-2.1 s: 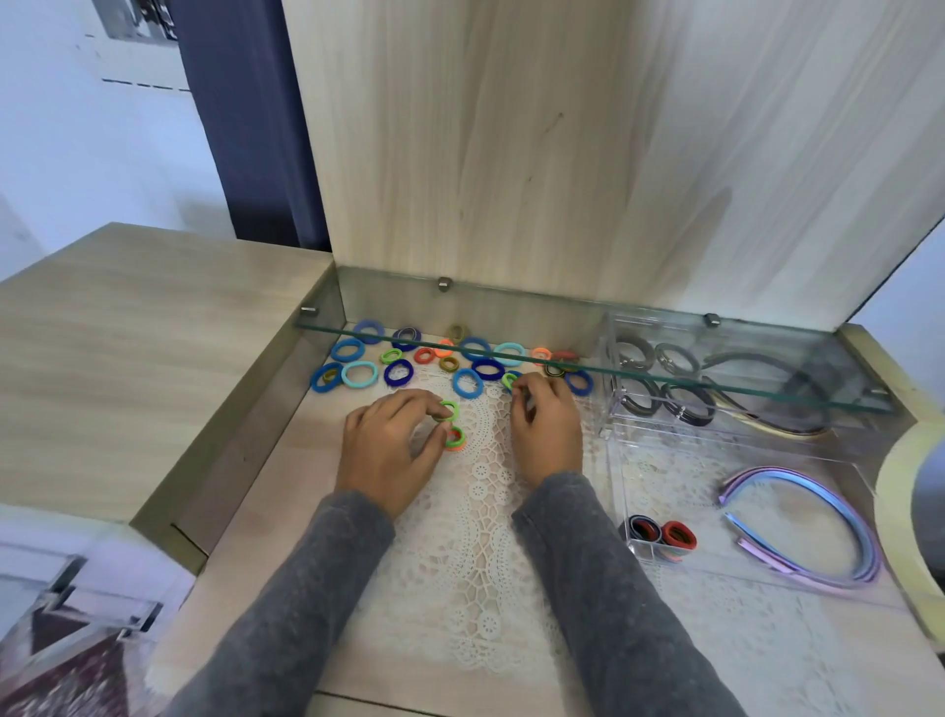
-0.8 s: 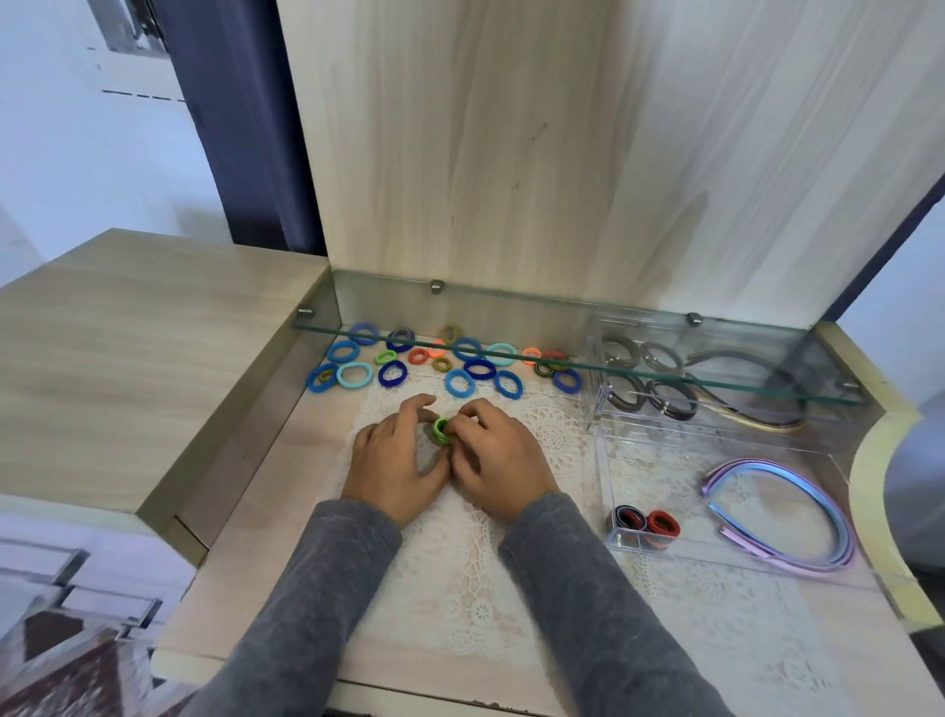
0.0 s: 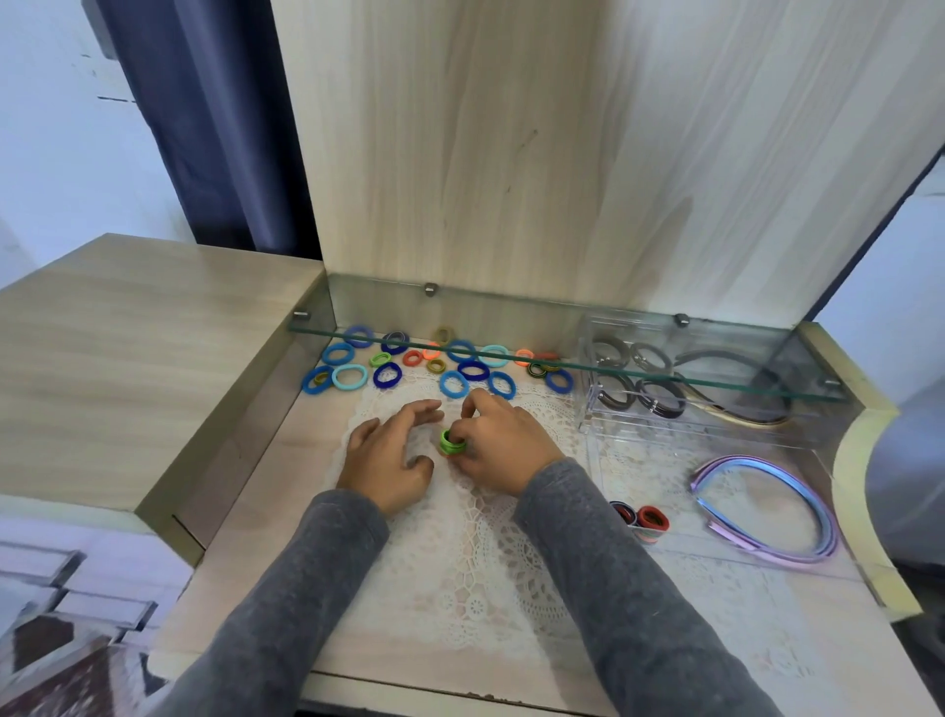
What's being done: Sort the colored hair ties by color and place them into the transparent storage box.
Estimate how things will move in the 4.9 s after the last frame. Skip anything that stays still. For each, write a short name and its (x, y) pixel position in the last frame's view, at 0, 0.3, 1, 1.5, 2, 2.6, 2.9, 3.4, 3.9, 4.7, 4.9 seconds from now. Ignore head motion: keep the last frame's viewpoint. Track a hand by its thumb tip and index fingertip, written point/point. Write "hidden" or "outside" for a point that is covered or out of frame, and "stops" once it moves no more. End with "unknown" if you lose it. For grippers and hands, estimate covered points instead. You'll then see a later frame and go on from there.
stack of green and orange hair ties: (452, 444) (466, 451) (511, 457) (627, 470) (676, 496) (676, 515) (683, 536) (681, 538) (690, 538) stops
left hand: (422, 458)/(439, 396) (456, 464)/(462, 415) (487, 467)/(515, 431) (604, 484)/(629, 445) (675, 517)/(675, 460) (664, 545)/(673, 478) (666, 549)/(670, 485) (653, 565)/(680, 522) (650, 566)/(685, 524) (673, 563)/(655, 512) (670, 563)/(653, 516)
right hand: (448, 448)/(446, 433) (459, 455)/(458, 443) (508, 452)/(502, 446) (613, 471)/(613, 460) (666, 497)/(658, 482) (699, 506)/(657, 493) (713, 525)/(664, 510) (710, 520)/(676, 510) (733, 497)/(689, 507) (703, 500)/(667, 500) (702, 505)/(664, 499)

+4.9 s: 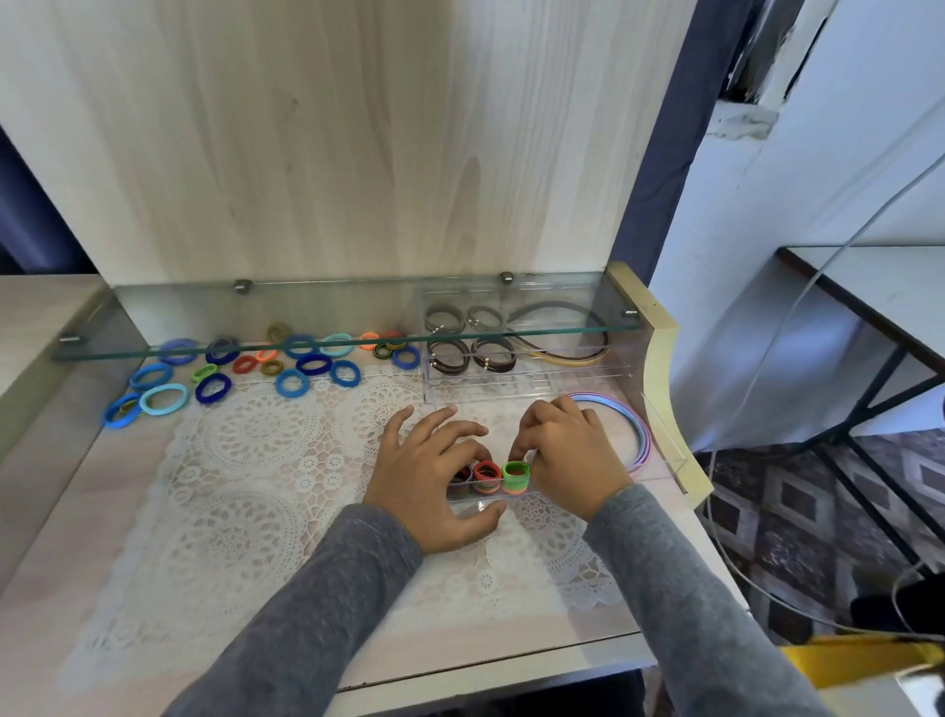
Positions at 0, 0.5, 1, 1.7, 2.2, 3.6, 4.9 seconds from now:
olive hair tie: (272, 367) (272, 367) (272, 367) (270, 367) (260, 379) (292, 446) (292, 446)
dark olive hair tie: (382, 350) (382, 350) (382, 350) (389, 350) (376, 355) (297, 440) (305, 447)
left hand: (504, 506)/(490, 467) (394, 406)/(410, 389) (285, 425)/(278, 399) (267, 385)/(259, 357) (259, 386)/(249, 374) (238, 453)/(251, 424) (186, 387)/(198, 376)
right hand: (531, 445)/(502, 448) (497, 430)/(477, 409) (335, 440)/(341, 402) (369, 385)/(383, 353) (359, 380)/(382, 363) (298, 452)/(301, 447) (384, 359)/(397, 341)

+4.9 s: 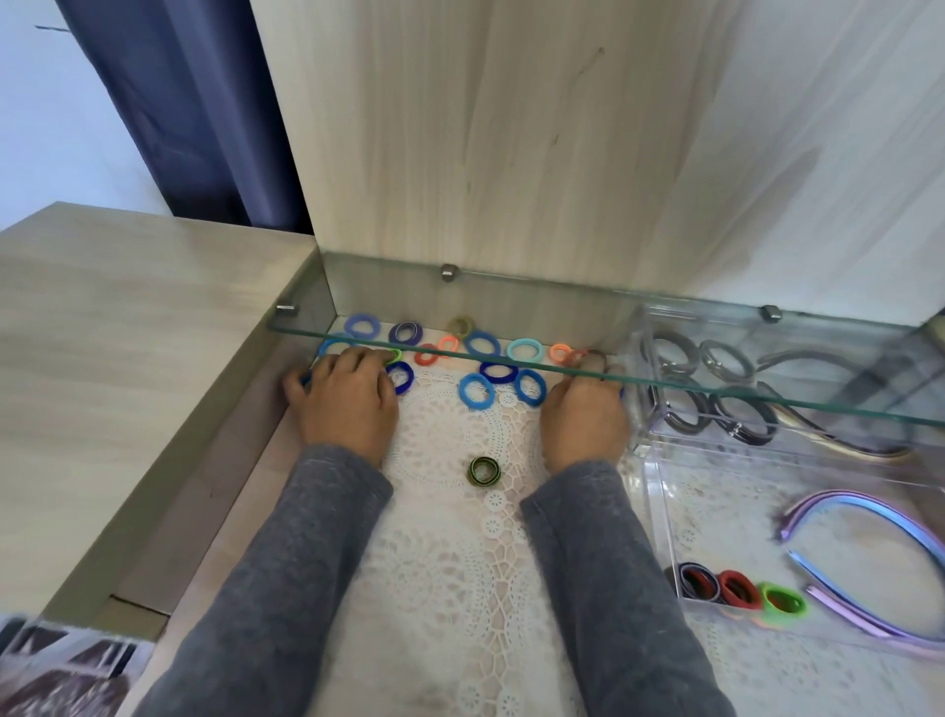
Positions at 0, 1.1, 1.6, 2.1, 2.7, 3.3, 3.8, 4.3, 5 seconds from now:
lime green hair tie: (390, 355) (406, 373) (483, 454) (490, 467) (489, 470) hidden hidden hidden hidden
olive yellow hair tie: hidden (540, 428) (537, 442) (538, 445) (503, 446) (481, 463) (480, 465) (476, 458) (473, 456)
left hand: (372, 373)/(382, 361) (402, 387)/(395, 374) (471, 464)/(479, 454) (466, 475)/(480, 464) (459, 472)/(479, 451) (443, 473)/(472, 441) (448, 467)/(470, 421) (453, 465)/(460, 409) (439, 464)/(457, 409)
right hand: (581, 383)/(595, 363) (542, 451)/(548, 433) (537, 463)/(543, 457) (539, 462)/(545, 457) (516, 459)/(511, 451) (486, 490)/(491, 471) (479, 486)/(480, 465) (481, 467)/(473, 446) (477, 469)/(466, 444)

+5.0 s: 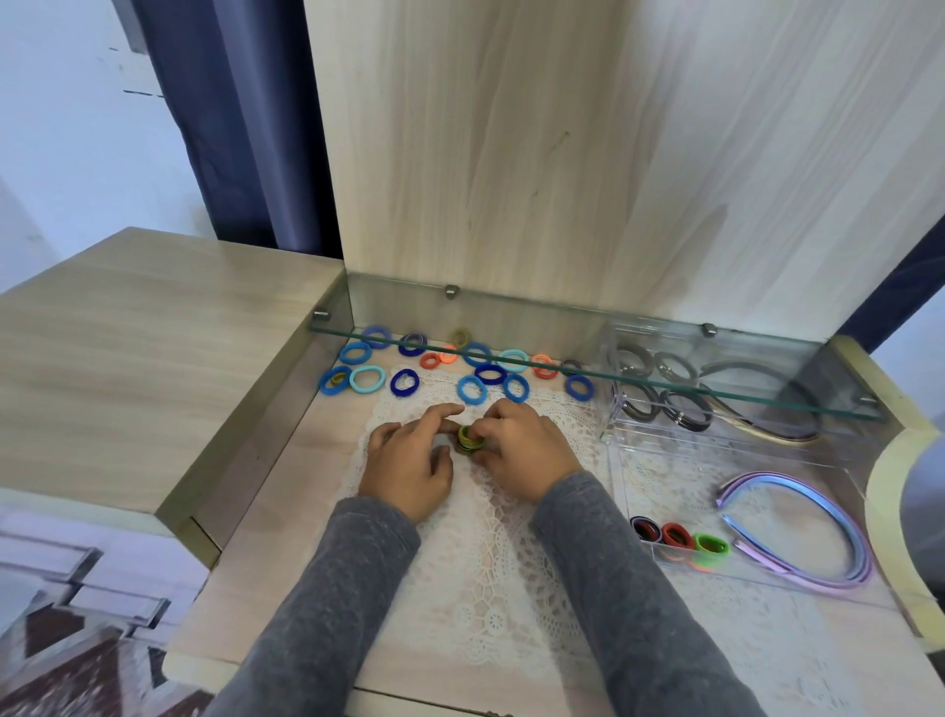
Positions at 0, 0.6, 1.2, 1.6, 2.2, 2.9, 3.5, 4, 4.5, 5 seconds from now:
olive yellow hair tie: (470, 438) (468, 442) (494, 457) (559, 448) (653, 487) (641, 498) (645, 506) stops
left hand: (442, 442)/(458, 397) (442, 444)/(460, 402) (465, 472)/(479, 450) (533, 458)/(563, 430) (612, 491)/(646, 466) (604, 507)/(636, 489) (604, 524)/(634, 510) (606, 524)/(633, 501) (607, 516)/(634, 481) (610, 520)/(627, 492)
right hand: (473, 447)/(464, 429) (471, 449)/(464, 436) (493, 451)/(490, 444) (559, 453)/(555, 440) (651, 492)/(643, 477) (664, 491)/(627, 482) (664, 499)/(634, 502) (670, 487)/(644, 490) (664, 485)/(654, 482) (665, 485)/(649, 490)

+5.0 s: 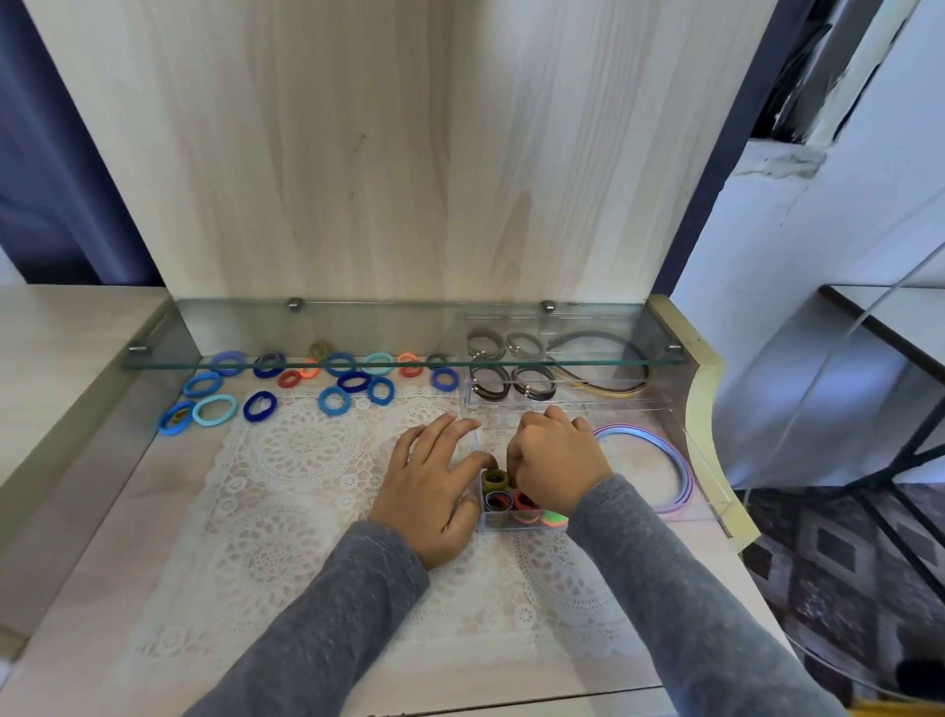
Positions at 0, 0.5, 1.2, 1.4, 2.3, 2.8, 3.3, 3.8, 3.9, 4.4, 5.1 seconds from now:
blue hair tie: (177, 417) (177, 417) (177, 417) (177, 417) (213, 416) (232, 426) (242, 427) (233, 414) (223, 412) (203, 418) (203, 418)
olive hair tie: (180, 415) (180, 415) (180, 415) (180, 415) (216, 425) (235, 430) (239, 435) (243, 439) (243, 439) (252, 435) (263, 430)
red hair tie: (411, 370) (411, 370) (411, 370) (411, 370) hidden hidden (289, 442) stops
orange hair tie: (409, 359) (409, 359) (409, 359) (409, 359) (409, 359) (409, 359) (409, 359) (409, 359) (403, 361) (402, 379) (301, 437)
light turquoise hair tie: (214, 409) (214, 409) (214, 409) (214, 409) (249, 403) stops
navy blue hair tie: (260, 405) (260, 405) (260, 405) (260, 405) (284, 398) (292, 392) stops
left hand: (467, 499)/(484, 469) (452, 488)/(470, 445) (346, 464)/(346, 424) (303, 469)/(282, 438) (226, 450)/(227, 422) (247, 442)/(242, 426) (242, 444)/(242, 438) (228, 430)/(229, 426) (220, 431)/(223, 424) (239, 445)/(229, 437) (258, 445)/(257, 444)
right hand: (514, 455)/(506, 462) (512, 460)/(491, 455) (403, 451)/(397, 423) (375, 452)/(388, 413) (400, 391)/(414, 375) (405, 386)/(410, 384) (312, 447)/(304, 439) (406, 383)/(405, 357) (412, 380)/(405, 359) (406, 375)/(410, 380) (294, 443)/(301, 429)

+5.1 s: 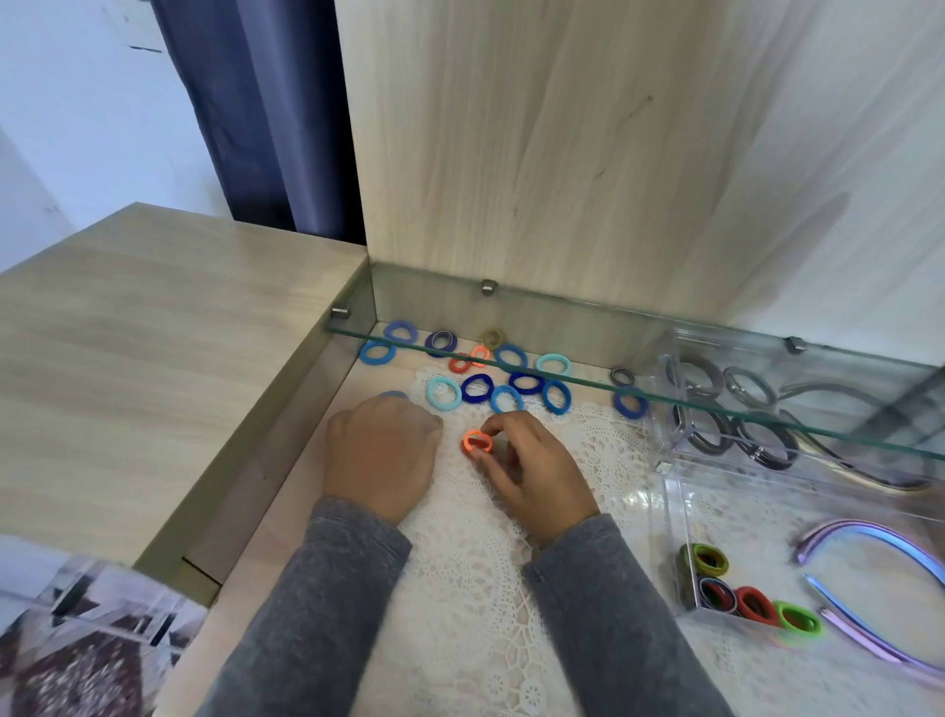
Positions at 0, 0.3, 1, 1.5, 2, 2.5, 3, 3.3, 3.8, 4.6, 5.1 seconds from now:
olive hair tie: (439, 422) (444, 421) (477, 440) (479, 442) (474, 439) hidden hidden hidden hidden hidden hidden
dark gray hair tie: (622, 377) (622, 377) (604, 382) (592, 385) (586, 392) (475, 431) (474, 436) (473, 434) (506, 448) (570, 489) (714, 495)
left hand: (430, 436)/(429, 433) (432, 431)/(436, 428) (454, 447)/(464, 440) (460, 449)/(470, 442) (448, 432)/(461, 417) (413, 422)/(428, 403) (409, 424)/(421, 398) (410, 428)/(428, 402) (434, 447)/(460, 438) (534, 506)/(579, 466) (679, 518)/(736, 477)
right hand: (472, 447)/(479, 431) (471, 449)/(479, 432) (591, 397)/(626, 366) (599, 404)/(593, 389) (590, 397)/(597, 392) (475, 440)/(485, 424) (473, 454)/(480, 423) (477, 468)/(478, 441) (504, 467)/(505, 442) (572, 508)/(568, 489) (730, 528)/(721, 504)

